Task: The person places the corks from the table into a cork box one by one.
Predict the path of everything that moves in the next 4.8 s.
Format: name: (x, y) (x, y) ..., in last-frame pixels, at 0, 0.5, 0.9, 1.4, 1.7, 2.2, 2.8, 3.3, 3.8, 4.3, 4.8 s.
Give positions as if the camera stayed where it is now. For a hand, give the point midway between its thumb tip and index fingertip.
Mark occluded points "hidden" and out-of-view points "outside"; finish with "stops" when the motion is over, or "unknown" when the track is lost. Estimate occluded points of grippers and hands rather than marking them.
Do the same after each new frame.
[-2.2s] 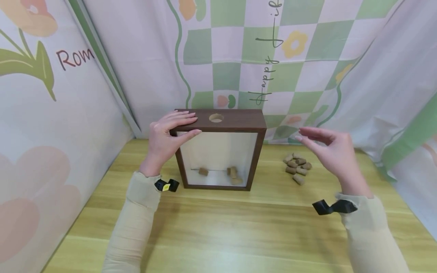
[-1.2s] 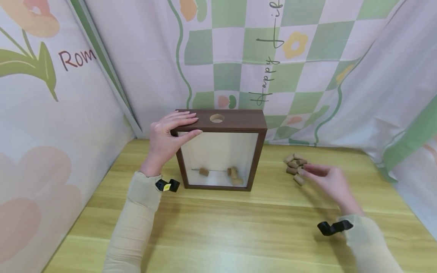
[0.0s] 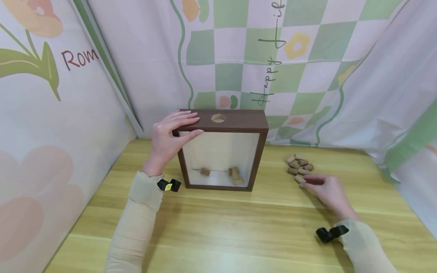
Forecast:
light tan cork: (300, 179) (301, 179) (301, 171) (298, 158) (299, 142) (294, 125) (272, 109) (246, 101) (226, 103) (221, 116) (223, 173)
right hand: (311, 179) (313, 178) (313, 171) (312, 159) (312, 144) (309, 128) (288, 111) (261, 101) (238, 101) (231, 110) (238, 106)

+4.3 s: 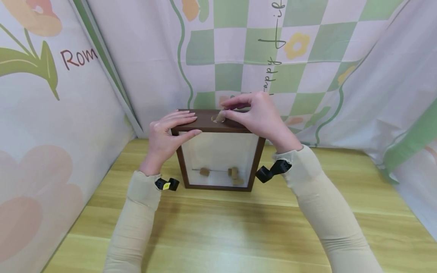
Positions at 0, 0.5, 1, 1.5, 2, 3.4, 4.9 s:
light tan cork: (221, 116) (223, 173) stops
right hand: (230, 110) (237, 106) (264, 105) (295, 118) (309, 139) (314, 171) (319, 167)

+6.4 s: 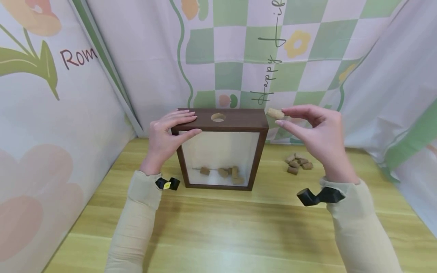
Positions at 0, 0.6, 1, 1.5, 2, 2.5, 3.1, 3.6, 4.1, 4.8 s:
light tan cork: (275, 114) (249, 99) (232, 98) (222, 106) (219, 116) (205, 180) stops
right hand: (291, 117) (264, 102) (247, 100) (235, 104) (232, 109) (236, 106) (272, 105) (298, 117) (306, 138) (305, 162)

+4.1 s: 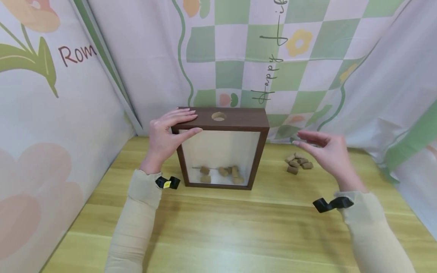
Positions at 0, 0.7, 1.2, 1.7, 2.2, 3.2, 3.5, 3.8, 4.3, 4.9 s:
brown cork: (292, 170) (292, 170) (292, 170) (292, 170) (292, 170) (295, 162) (295, 155) (296, 148) (293, 136) (282, 120)
right hand: (306, 138) (305, 161) (306, 168) (303, 169) (303, 169) (307, 162) (309, 156) (310, 149) (307, 139) (297, 122)

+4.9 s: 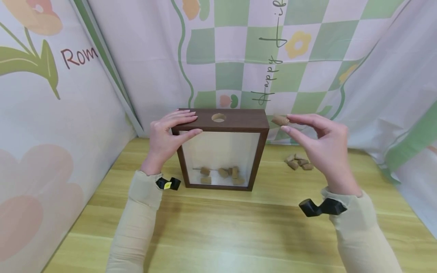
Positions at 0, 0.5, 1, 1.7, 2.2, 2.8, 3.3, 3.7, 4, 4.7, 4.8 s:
brown cork: (281, 121) (256, 109) (235, 101) (222, 108) (224, 141) (225, 181) stops
right hand: (296, 123) (272, 110) (251, 101) (236, 109) (236, 108) (261, 109) (290, 118) (302, 129) (306, 136) (306, 155) (305, 157)

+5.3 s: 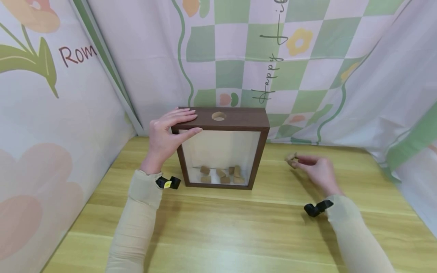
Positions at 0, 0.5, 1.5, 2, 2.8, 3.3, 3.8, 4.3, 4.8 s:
brown cork: (294, 164) (292, 163) (296, 155) (290, 141) (277, 108) (249, 97) (224, 99) (220, 114) (196, 170)
right hand: (304, 159) (303, 162) (305, 155) (301, 142) (292, 109) (264, 98) (238, 101) (232, 110) (238, 107)

